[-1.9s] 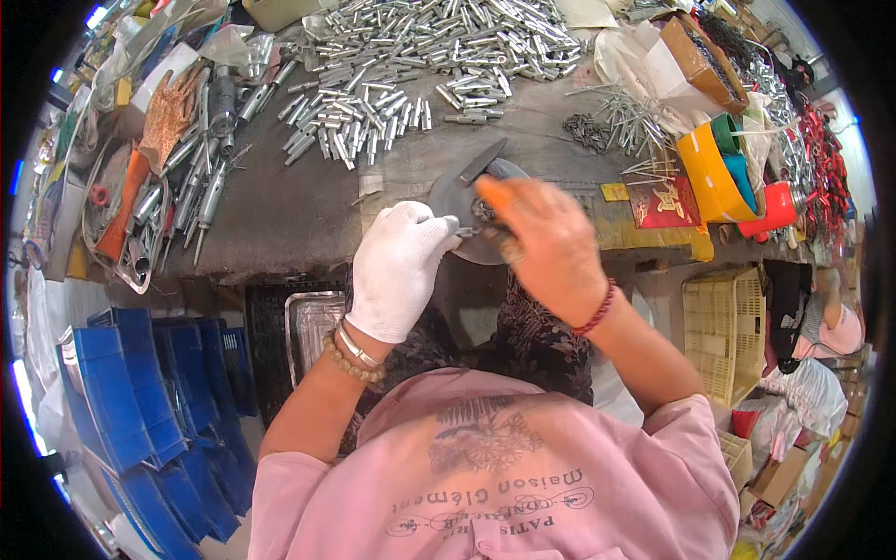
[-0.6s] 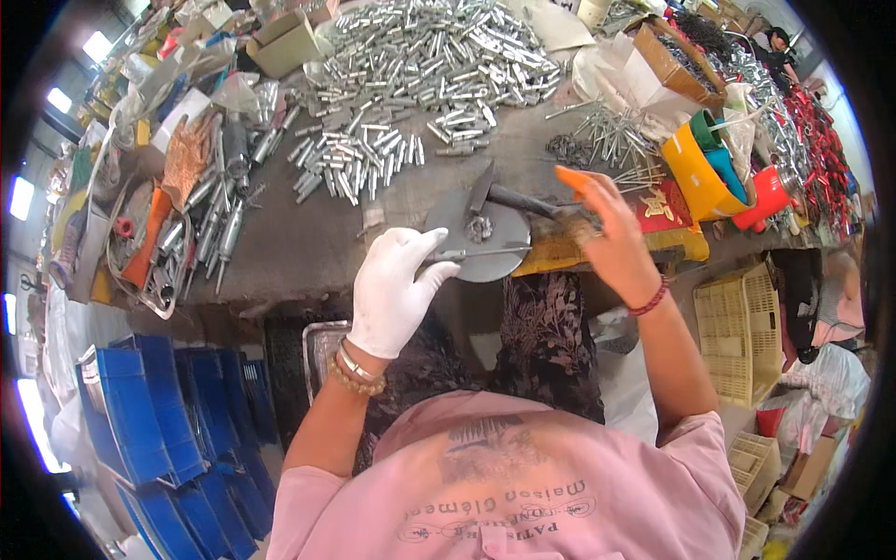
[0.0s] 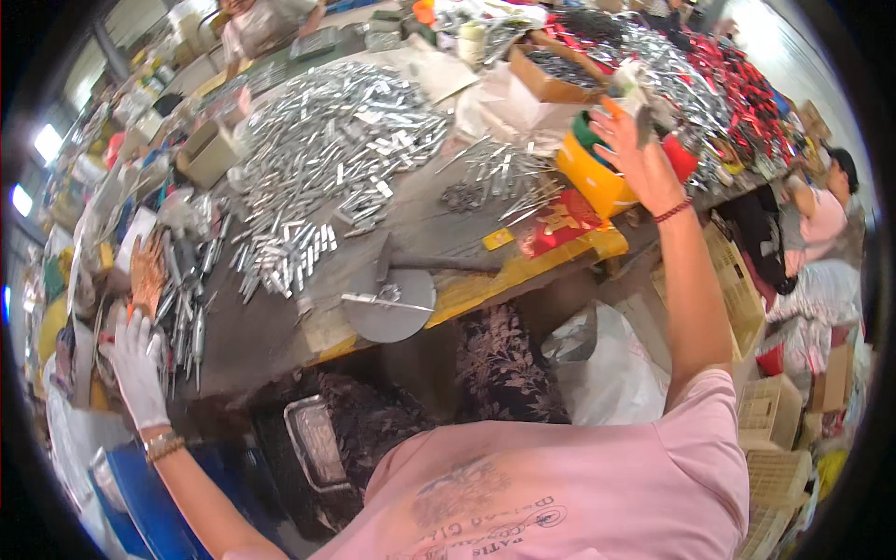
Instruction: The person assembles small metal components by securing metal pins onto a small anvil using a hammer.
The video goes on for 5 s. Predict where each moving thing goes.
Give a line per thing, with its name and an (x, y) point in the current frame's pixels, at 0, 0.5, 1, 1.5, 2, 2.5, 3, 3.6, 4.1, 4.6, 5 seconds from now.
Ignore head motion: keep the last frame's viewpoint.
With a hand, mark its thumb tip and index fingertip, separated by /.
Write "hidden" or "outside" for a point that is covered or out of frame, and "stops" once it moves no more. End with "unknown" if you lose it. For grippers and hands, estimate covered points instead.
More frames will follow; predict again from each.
metal cylinder with attached thin rod: (384, 301) (384, 301) (384, 301) (384, 301) (384, 301) (384, 301) (393, 306) (393, 335) (394, 356) (322, 409) hidden
left hand: (107, 341)/(125, 312) (101, 354)/(124, 319) (102, 357)/(125, 324) (106, 355)/(126, 328) (107, 364)/(128, 332) (137, 359)/(154, 336) (350, 354)/(366, 345) (390, 357)/(370, 334) (385, 356)/(366, 329) (313, 403)/(293, 389) (327, 417)/(321, 419)
right hand: (638, 113)/(602, 104) (640, 111)/(603, 106) (623, 107)/(588, 105) (626, 120)/(587, 112) (615, 117)/(582, 116) (553, 166)/(533, 143) (435, 322)/(439, 305) (416, 367)/(408, 360) (415, 386)/(410, 384) (432, 331)/(414, 308) (406, 301)/(407, 245)

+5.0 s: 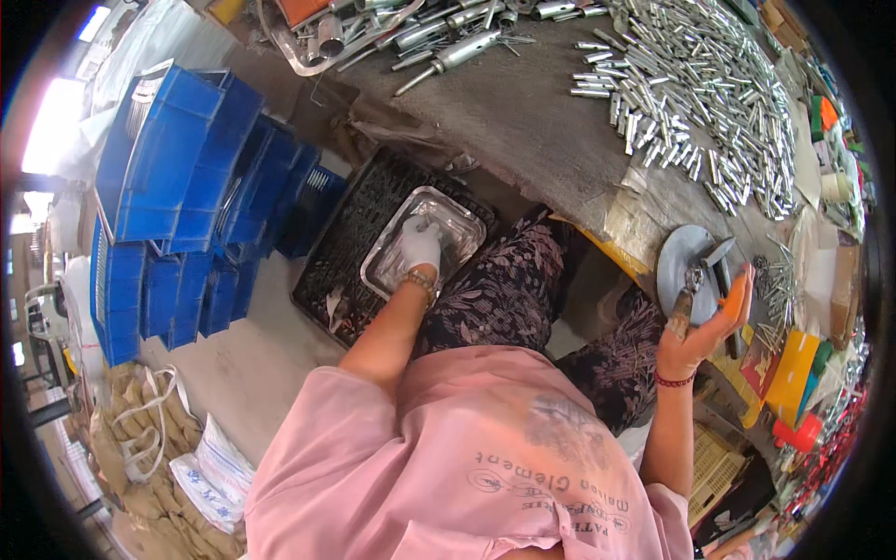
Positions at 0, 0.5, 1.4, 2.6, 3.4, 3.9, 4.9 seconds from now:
left hand: (431, 224)/(422, 218) (427, 202)/(423, 201) (425, 265)/(423, 262) (656, 270)/(666, 258) (640, 274)/(655, 264) (642, 276)/(655, 264) (646, 280)/(665, 270)
right hand: (687, 289)/(742, 270) (686, 287)/(736, 269) (675, 298)/(710, 265) (757, 335)/(767, 324) (688, 323)/(692, 316) (688, 314)/(688, 307) (745, 298)/(754, 297)

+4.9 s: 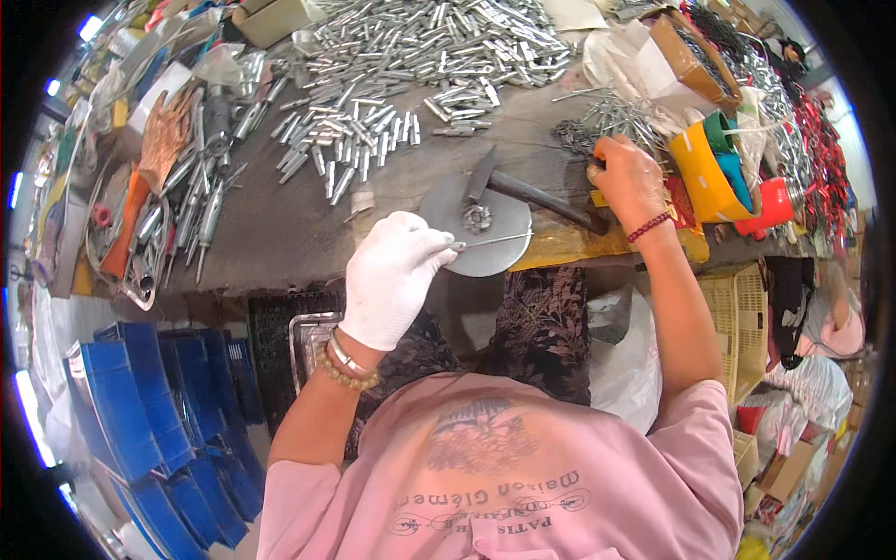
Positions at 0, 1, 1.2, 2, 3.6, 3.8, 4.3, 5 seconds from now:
dark-handled hammer: (535, 196) (535, 196) (535, 196) (517, 219) (510, 208) stops
left hand: (443, 259)/(446, 239) (446, 256)/(445, 243) (446, 257)/(445, 243) (441, 258)/(443, 238) (326, 338)/(321, 335) (321, 325)/(316, 326) (259, 323)/(265, 323) (368, 203)/(360, 195)
right hand: (590, 168)/(600, 159) (484, 251)/(470, 242) (520, 225)/(496, 194) (541, 242)/(507, 201) (517, 242)/(498, 229) (518, 240)/(498, 229) (505, 253)/(486, 243) (627, 199)/(626, 188)

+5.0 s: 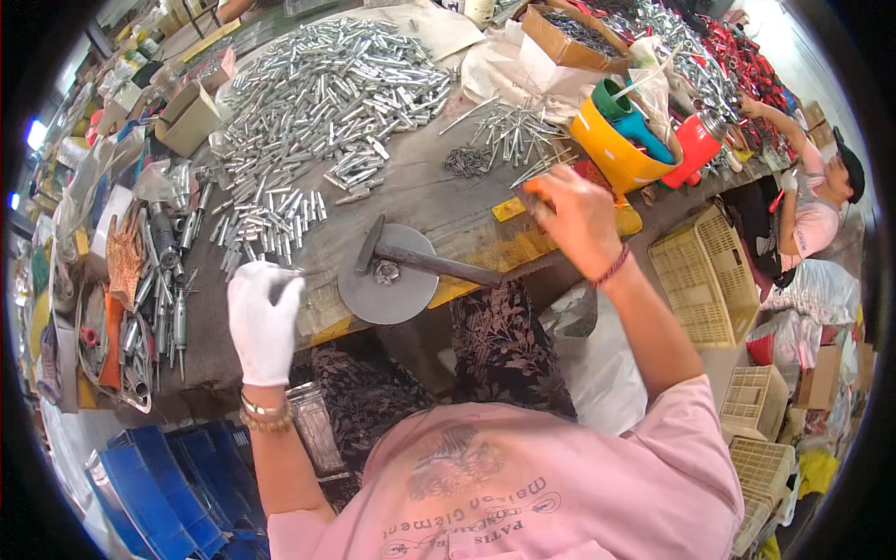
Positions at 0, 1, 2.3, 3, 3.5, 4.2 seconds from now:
slotted silver metal cylinder: (284, 273) (374, 297) (373, 306) (371, 310) (377, 305) (378, 303)
thin metal rod: hidden (421, 282) (406, 296) (408, 294) (414, 289) hidden
left hand: (298, 287)/(290, 282) (374, 308)/(368, 297) (367, 318)/(365, 301) stops
right hand: (534, 204)/(529, 195) (434, 291)/(429, 274) (434, 295)/(429, 294) (481, 186)/(473, 174) (457, 195)/(455, 181) (405, 289)/(389, 284)

